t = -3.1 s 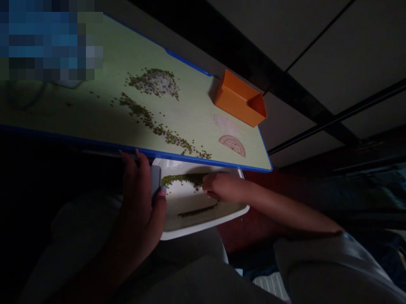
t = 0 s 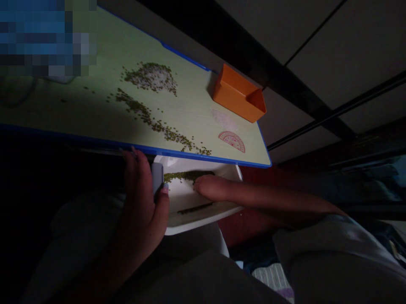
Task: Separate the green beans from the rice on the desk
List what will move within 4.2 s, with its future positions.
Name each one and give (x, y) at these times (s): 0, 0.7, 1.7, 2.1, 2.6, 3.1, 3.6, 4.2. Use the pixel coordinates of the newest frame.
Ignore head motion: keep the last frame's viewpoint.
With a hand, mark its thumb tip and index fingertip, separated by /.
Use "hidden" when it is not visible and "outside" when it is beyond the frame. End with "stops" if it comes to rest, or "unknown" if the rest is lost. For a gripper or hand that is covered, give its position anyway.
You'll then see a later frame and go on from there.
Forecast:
left hand: (167, 190)/(142, 153) (164, 186)/(137, 151) (163, 187)/(139, 153) (162, 188)/(138, 154) (162, 187)/(140, 152) (162, 186)/(139, 152) (171, 191)/(161, 152) (178, 188)/(175, 153)
right hand: (201, 190)/(201, 193) (222, 175)/(223, 173) (234, 111)/(237, 118) (235, 121)/(234, 120) (255, 125)/(240, 121) (242, 123)/(242, 124) (229, 134)/(239, 134) (235, 130)/(242, 133)

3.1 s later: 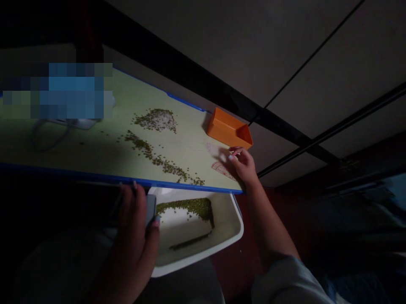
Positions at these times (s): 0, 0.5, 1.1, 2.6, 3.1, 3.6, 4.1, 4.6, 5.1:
pink transparent protractor: (222, 169) (222, 169) (222, 169) (225, 165) (227, 165) (197, 185) (186, 177) (191, 166) (219, 161)
left hand: (156, 220)/(140, 188) (165, 225)/(160, 187) (172, 221)/(172, 186) (173, 213)/(159, 181) (175, 211)/(160, 181) (172, 211)/(155, 183) (172, 210)/(156, 183) stops
right hand: (232, 156)/(233, 157) (222, 165)/(231, 164) (227, 161)/(234, 163) (222, 169)/(232, 164) (228, 169)/(231, 164) (199, 186)/(206, 184) (189, 180)/(198, 177) (192, 171)/(201, 170) (225, 161)/(221, 158)

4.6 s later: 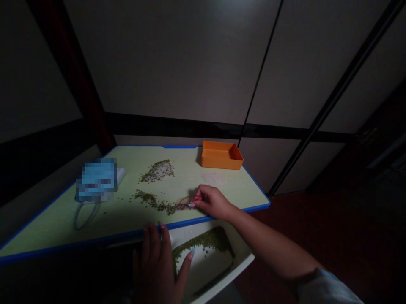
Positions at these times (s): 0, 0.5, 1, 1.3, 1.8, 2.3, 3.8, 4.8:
pink transparent protractor: (187, 203) (211, 189) (210, 189) (211, 192) (211, 196) (212, 198) (213, 194) (213, 192)
left hand: (182, 251)/(165, 227) (183, 252)/(164, 226) (187, 249)/(167, 226) (187, 250)/(168, 226) (189, 249)/(167, 224) stops
right hand: (192, 206)/(199, 202) (220, 185)/(216, 184) (218, 187)/(215, 184) (218, 189)/(215, 188) (218, 193)/(217, 193) (216, 196)/(217, 195) (219, 190)/(218, 191) (219, 189)/(220, 190)

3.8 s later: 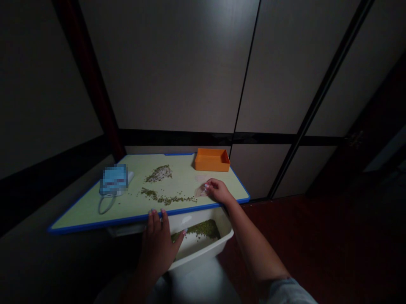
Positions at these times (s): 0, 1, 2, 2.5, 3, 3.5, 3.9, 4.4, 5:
pink transparent protractor: (202, 190) (202, 189) (199, 190) (199, 193) (199, 196) (199, 200) (198, 200) (196, 199) (201, 193)
right hand: (206, 187)/(206, 188) (206, 186)/(208, 187) (202, 188)/(201, 187) (203, 190)/(202, 190) (202, 193)/(202, 193) (201, 196)/(202, 196) (201, 198)/(201, 197) (199, 196)/(197, 194) (207, 187)/(204, 187)

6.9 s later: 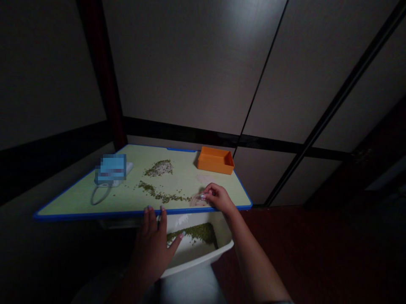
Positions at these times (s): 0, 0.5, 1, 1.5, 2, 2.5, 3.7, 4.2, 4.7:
pink transparent protractor: (198, 199) (200, 195) (205, 188) (201, 190) (209, 188) (199, 194) (208, 183) (196, 178) (184, 181)
right hand: (202, 197)/(205, 194) (204, 194)/(208, 193) (213, 185)/(216, 187) (208, 188)/(211, 188) (213, 186)/(216, 188) (204, 191)/(207, 191) (216, 183)/(217, 188) (204, 176)/(201, 178) (187, 179)/(184, 181)

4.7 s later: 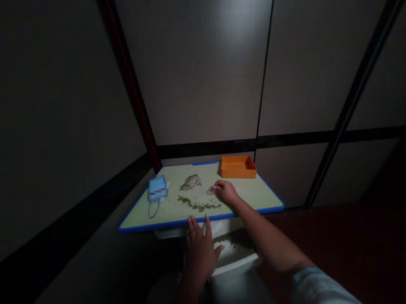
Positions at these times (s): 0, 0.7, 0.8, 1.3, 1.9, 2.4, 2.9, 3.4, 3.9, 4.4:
pink transparent protractor: (212, 190) (213, 200) (213, 200) (217, 200) (226, 195) (224, 197) (226, 197) (226, 198) (227, 200) (226, 197)
right hand: (214, 188)/(212, 189) (216, 195)/(214, 196) (217, 195)/(215, 196) (220, 196)/(219, 197) (230, 190)/(225, 190) stops

